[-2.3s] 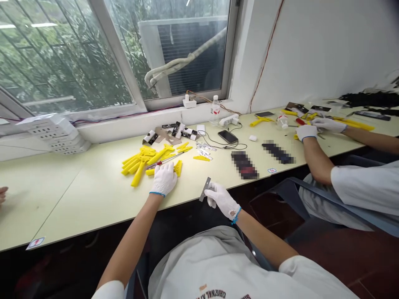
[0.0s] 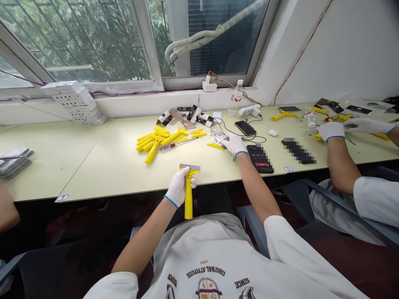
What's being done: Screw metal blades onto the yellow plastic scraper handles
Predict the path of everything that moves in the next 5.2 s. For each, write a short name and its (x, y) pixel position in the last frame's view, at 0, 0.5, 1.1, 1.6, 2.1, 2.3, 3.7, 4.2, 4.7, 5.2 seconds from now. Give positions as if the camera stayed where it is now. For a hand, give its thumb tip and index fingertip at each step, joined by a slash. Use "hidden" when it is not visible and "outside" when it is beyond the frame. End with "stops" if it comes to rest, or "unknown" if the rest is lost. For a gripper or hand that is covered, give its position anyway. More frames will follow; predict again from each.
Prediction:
flat yellow clamp plate: (216, 146) (211, 149) (201, 156) (190, 162) (188, 168) (188, 168) (191, 168) (192, 167) (194, 170) (191, 169)
left hand: (191, 167)/(188, 170) (191, 167)/(188, 169) (190, 167)/(188, 169) (188, 174)/(193, 166) (191, 172)/(191, 167) (194, 169)/(191, 167) (192, 167)/(188, 167) (191, 169)/(189, 168) (194, 172)/(192, 170) (197, 173)/(198, 176)

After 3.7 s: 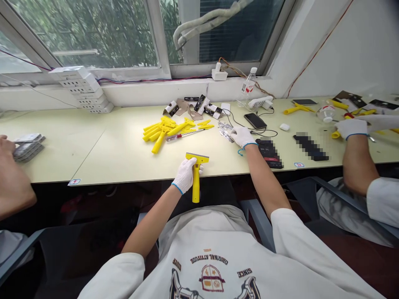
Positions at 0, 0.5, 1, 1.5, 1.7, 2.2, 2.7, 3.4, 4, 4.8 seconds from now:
yellow plastic scraper handle: (196, 180) (196, 181) (197, 182) (195, 186) (195, 185) (200, 170) (197, 167) (189, 166) (187, 163) (193, 173)
metal scraper blade: (198, 155) (198, 155) (200, 157) hidden hidden hidden (201, 157) (197, 151) (193, 146) (193, 145)
flat yellow clamp plate: (198, 159) (198, 158) (200, 161) (197, 160) (200, 161) (205, 165) (199, 161) (204, 156) (194, 150) (194, 150)
left hand: (199, 158)/(195, 157) (199, 159)/(196, 159) (201, 163)/(199, 161) (205, 163)/(205, 166) (205, 166)/(206, 169) (204, 166)/(204, 164) (198, 164)/(199, 164) (195, 165)/(202, 155) (197, 159)/(198, 161) (201, 161)/(199, 163)

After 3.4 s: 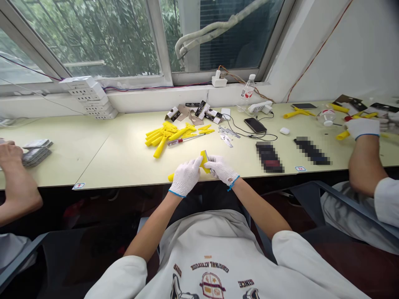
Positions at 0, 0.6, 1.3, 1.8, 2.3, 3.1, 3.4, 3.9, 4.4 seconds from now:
yellow plastic scraper handle: (190, 169) (188, 167) (193, 177) (197, 170) (197, 171) (188, 177) (188, 178) (193, 183) (195, 184)
metal scraper blade: (197, 155) (194, 150) (194, 150) (200, 157) (201, 158) (171, 160) (173, 159) (186, 157) (191, 156)
flat yellow clamp plate: (204, 160) (194, 154) (194, 154) (200, 162) (201, 162) (180, 157) (181, 157) (193, 160) (197, 160)
left hand: (196, 169)/(202, 159) (197, 163)/(198, 165) (201, 165)/(199, 167) (204, 168)/(205, 172) (203, 168)/(206, 171) (188, 163)/(186, 162) (189, 163)/(186, 162) (200, 168)/(196, 166) (203, 170)/(200, 168)
right hand: (200, 165)/(201, 165) (224, 135)/(226, 133) (224, 136)/(229, 132) (211, 162)/(211, 161) (209, 159)/(213, 156) unknown

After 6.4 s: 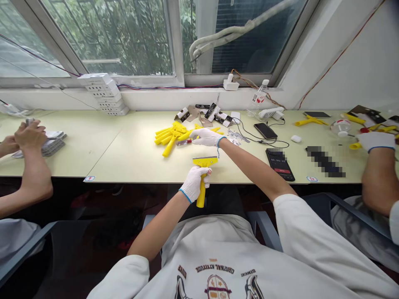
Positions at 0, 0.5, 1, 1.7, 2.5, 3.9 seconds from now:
screwdriver with red and purple handle: (193, 140) (194, 134) (203, 135) (228, 138) stops

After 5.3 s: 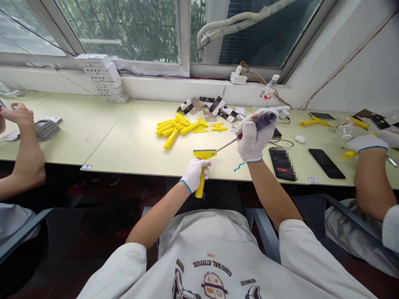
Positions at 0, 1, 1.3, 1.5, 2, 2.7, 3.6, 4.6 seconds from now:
yellow plastic scraper handle: (201, 176) (201, 176) (200, 177) (199, 177) (196, 168) (192, 163) (193, 165) (194, 166)
metal scraper blade: (204, 150) (203, 150) (203, 151) (202, 150) (197, 145) (194, 143) (196, 146) (196, 145)
flat yellow clamp plate: (204, 154) (203, 154) (203, 154) (202, 154) (197, 149) (194, 147) (196, 150) (197, 150)
screwdriver with red and purple handle: (241, 135) (235, 140) (239, 148) (245, 160) (248, 157) stops
left hand: (211, 164)/(207, 158) (210, 163)/(206, 159) (209, 164)/(206, 159) (209, 165)/(206, 161) (204, 158)/(202, 161) (200, 156)/(199, 159) (201, 158)/(200, 160) (202, 158)/(200, 161)
right hand: (248, 121)/(253, 119) (234, 134)/(246, 121) (249, 154)/(246, 148) (261, 168)/(257, 166) (260, 163)/(264, 156) (259, 160)/(260, 155) (257, 157)/(258, 150) (258, 156)/(259, 148)

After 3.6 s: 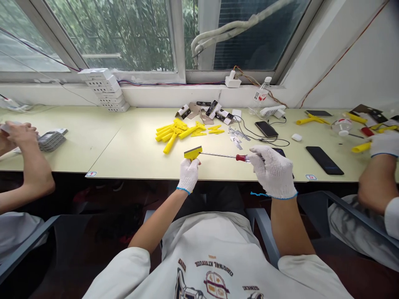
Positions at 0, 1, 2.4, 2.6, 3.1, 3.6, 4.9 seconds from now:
metal scraper blade: (193, 149) (193, 148) (194, 149) (194, 148) (194, 149) (195, 149) (182, 144)
flat yellow clamp plate: (193, 153) (193, 153) (194, 153) (194, 153) (193, 153) (195, 153) (183, 148)
screwdriver with red and purple handle: (239, 158) (240, 156) (239, 157) (238, 157) (239, 157) (240, 154) (228, 156)
left hand: (198, 160)/(197, 162) (199, 161)/(198, 163) (200, 161)/(198, 162) (200, 161)/(198, 162) (200, 161)/(198, 162) (201, 162)/(198, 163) (189, 151)/(186, 151)
right hand: (249, 157)/(249, 151) (249, 156)/(251, 148) (249, 157)/(250, 152) (249, 159)/(249, 158) (249, 159)/(248, 157) (250, 157)/(250, 153) (228, 158)/(231, 157)

